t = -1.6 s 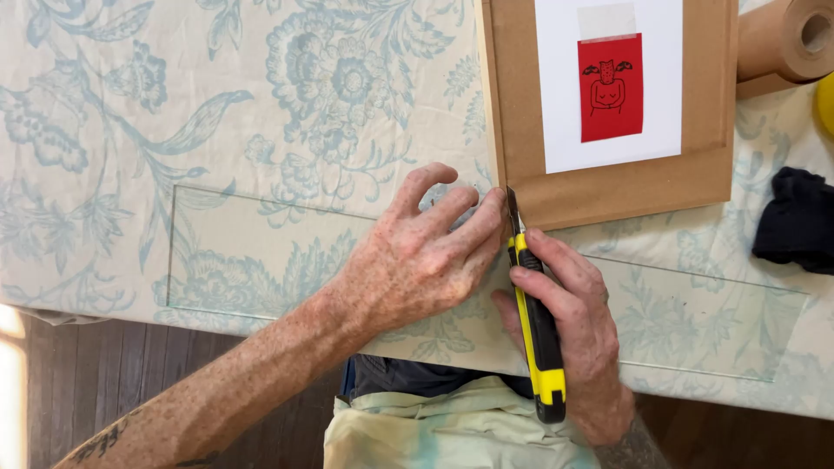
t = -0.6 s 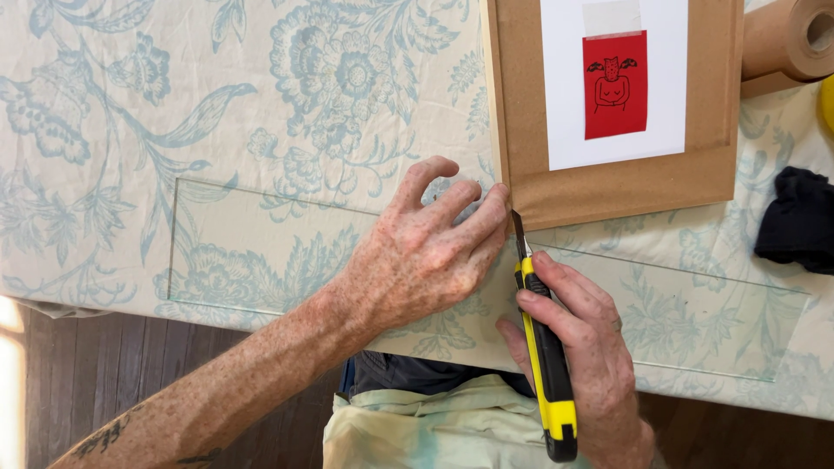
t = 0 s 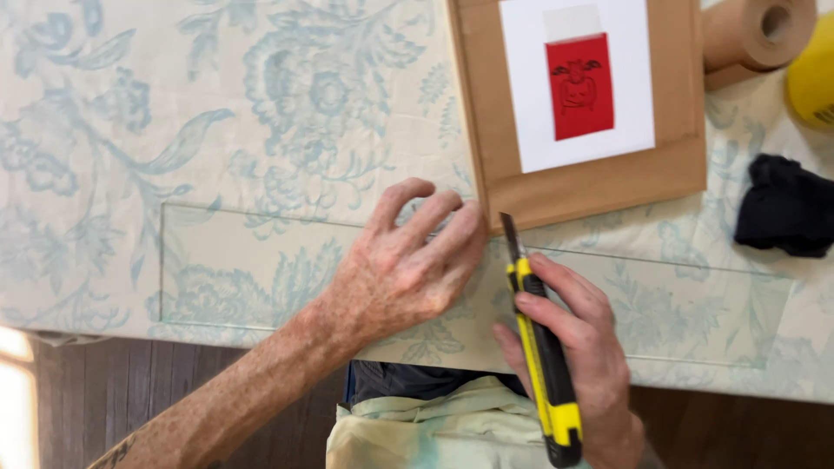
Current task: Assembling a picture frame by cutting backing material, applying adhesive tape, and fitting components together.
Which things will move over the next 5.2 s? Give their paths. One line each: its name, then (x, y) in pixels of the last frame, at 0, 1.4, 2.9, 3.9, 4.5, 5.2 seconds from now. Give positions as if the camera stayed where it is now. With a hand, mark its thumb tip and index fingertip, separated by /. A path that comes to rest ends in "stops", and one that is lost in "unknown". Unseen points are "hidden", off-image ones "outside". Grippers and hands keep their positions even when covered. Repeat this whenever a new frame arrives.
yellow and black utility knife: (543, 352) (770, 277) (660, 305) (670, 299) (657, 286) (644, 287)
wooden picture frame with red artwork: (579, 85) (573, 84) (544, 74) stops
left hand: (469, 231)/(475, 225) (453, 224)/(461, 203) (684, 145)/(699, 142) (696, 142)/(704, 144) (706, 145)/(714, 144) (700, 151)/(715, 150)
right hand: (498, 326)/(525, 300) (714, 259)/(683, 269) (634, 278)/(643, 249) (631, 272)/(663, 245) (619, 257)/(655, 238) (606, 263)/(649, 248)

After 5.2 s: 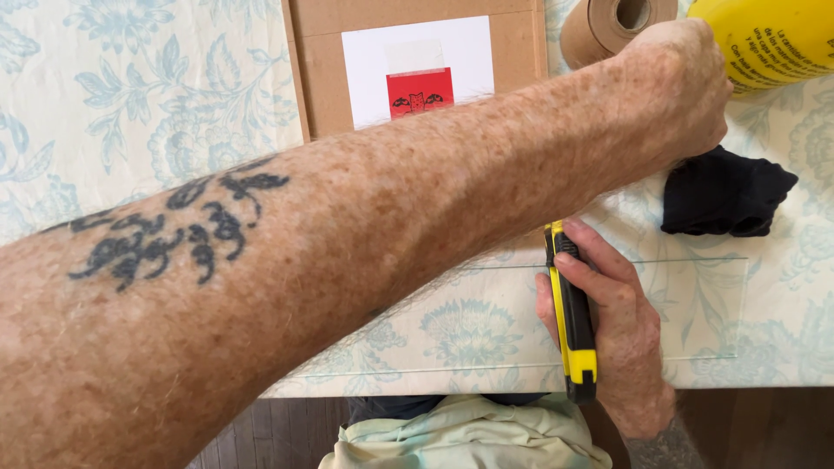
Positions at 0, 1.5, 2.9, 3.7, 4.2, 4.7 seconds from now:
yellow and black utility knife: (572, 302) (579, 361) (574, 312) (577, 337) (575, 356) outside
left hand: (643, 135)/(664, 129) (631, 121)/(648, 112) (636, 147)/(653, 136) (638, 136)/(650, 131) (630, 142)/(653, 130) (612, 119)/(600, 129)
right hand: (537, 279)/(567, 262) (546, 337)/(576, 318) (543, 284)/(560, 262) (544, 310)/(567, 284) (541, 328)/(565, 298) outside

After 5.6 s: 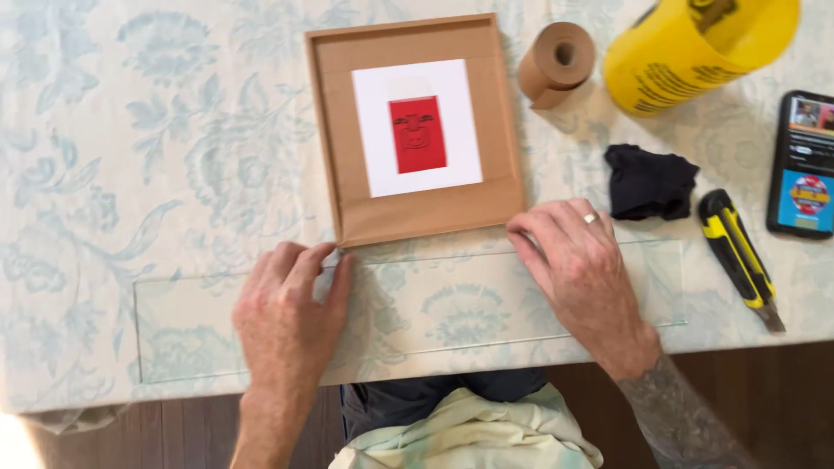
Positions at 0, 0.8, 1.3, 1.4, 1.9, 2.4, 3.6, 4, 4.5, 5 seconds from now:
left hand: (345, 255)/(331, 249) (328, 240)/(323, 257) (330, 242)/(323, 257) (329, 242)/(322, 261) (332, 242)/(316, 253) (338, 244)/(333, 235) (331, 256)/(340, 256) (330, 240)/(329, 241) (340, 244)/(335, 250) (342, 243)/(337, 250)
right hand: (516, 235)/(518, 229) (418, 245)/(413, 223) (387, 247)/(376, 229) (375, 247)/(358, 237) (372, 243)/(362, 232) (365, 250)/(363, 239) (432, 239)/(430, 228) (366, 248)/(356, 237) (501, 225)/(503, 216) (493, 236)/(494, 225)

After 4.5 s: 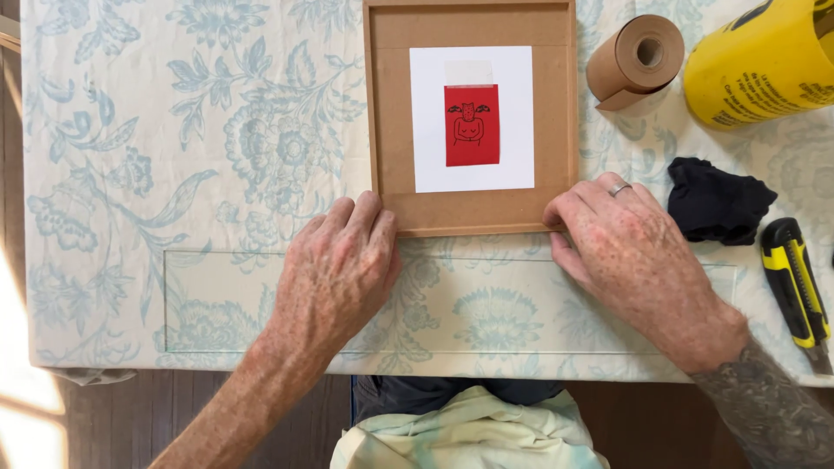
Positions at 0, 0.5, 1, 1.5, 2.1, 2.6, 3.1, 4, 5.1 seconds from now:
black cloth: (718, 202) (718, 202) (718, 202) (709, 202) (620, 185) (484, 193) (433, 176) (389, 190) (387, 153)
left hand: (383, 235)/(379, 241) (386, 235)/(381, 242) (375, 242)/(381, 244) (388, 254)/(384, 237) (460, 301)/(435, 252) (475, 303)/(422, 242) (474, 299)/(423, 244) (480, 304)/(427, 243) (490, 318)/(427, 245)
right hand: (554, 233)/(559, 224) (543, 243)/(546, 232) (453, 236)/(450, 231) (695, 205)/(708, 164) (591, 185)/(579, 156) (490, 226)/(458, 223) (399, 220)/(371, 215) (384, 220)/(365, 215) (374, 182)/(355, 187)

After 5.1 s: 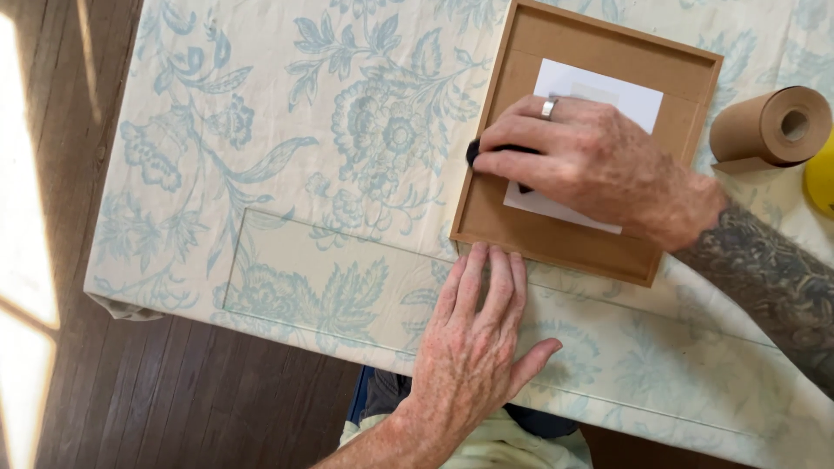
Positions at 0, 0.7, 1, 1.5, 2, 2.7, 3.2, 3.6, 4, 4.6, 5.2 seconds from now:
black cloth: (511, 159) (555, 127) (531, 157) (568, 179) (671, 203) (675, 208) (676, 203) (682, 201) (693, 258) (708, 273) (667, 276)
left hand: (558, 347)/(515, 259) (548, 359)/(506, 277) (477, 280)/(459, 180) (478, 269)/(478, 167) (492, 270)/(478, 163) (594, 334)/(570, 269) (589, 327)/(571, 268) (583, 326)/(572, 266) (575, 327)/(569, 267) (581, 331)/(573, 269) (562, 361)/(546, 282)
right hand: (490, 185)/(468, 186) (500, 179)/(481, 179) (492, 230)/(467, 224) (538, 242)/(512, 243) (663, 274)/(622, 271) (664, 266)/(632, 274) (661, 271)/(621, 260) (665, 275)/(627, 263) (692, 242)/(671, 230) (671, 293)/(658, 277) (667, 280)/(637, 261)

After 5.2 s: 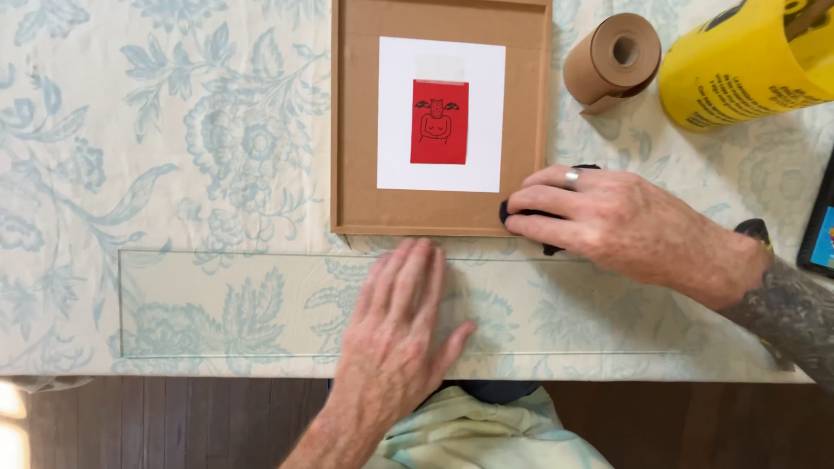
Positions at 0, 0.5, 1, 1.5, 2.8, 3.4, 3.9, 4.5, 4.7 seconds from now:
black cloth: (547, 219) (494, 220) (396, 213) (544, 178) (397, 236) (461, 247) (611, 215) (575, 188) (588, 149)
left hand: (473, 325)/(436, 252) (390, 274)/(333, 226) (378, 273)/(328, 227) (378, 275)/(330, 227) (324, 266)/(306, 190) (333, 265)/(328, 189) (395, 291)/(372, 219) (484, 287)/(473, 232) (481, 284)/(473, 233)
right hand: (550, 223)/(516, 212) (478, 220)/(456, 219) (369, 214)/(354, 216) (545, 215)/(507, 223) (342, 252)/(334, 247) (447, 253)/(434, 246) (594, 219)/(574, 207) (532, 230)/(518, 221) (533, 223)/(520, 214)

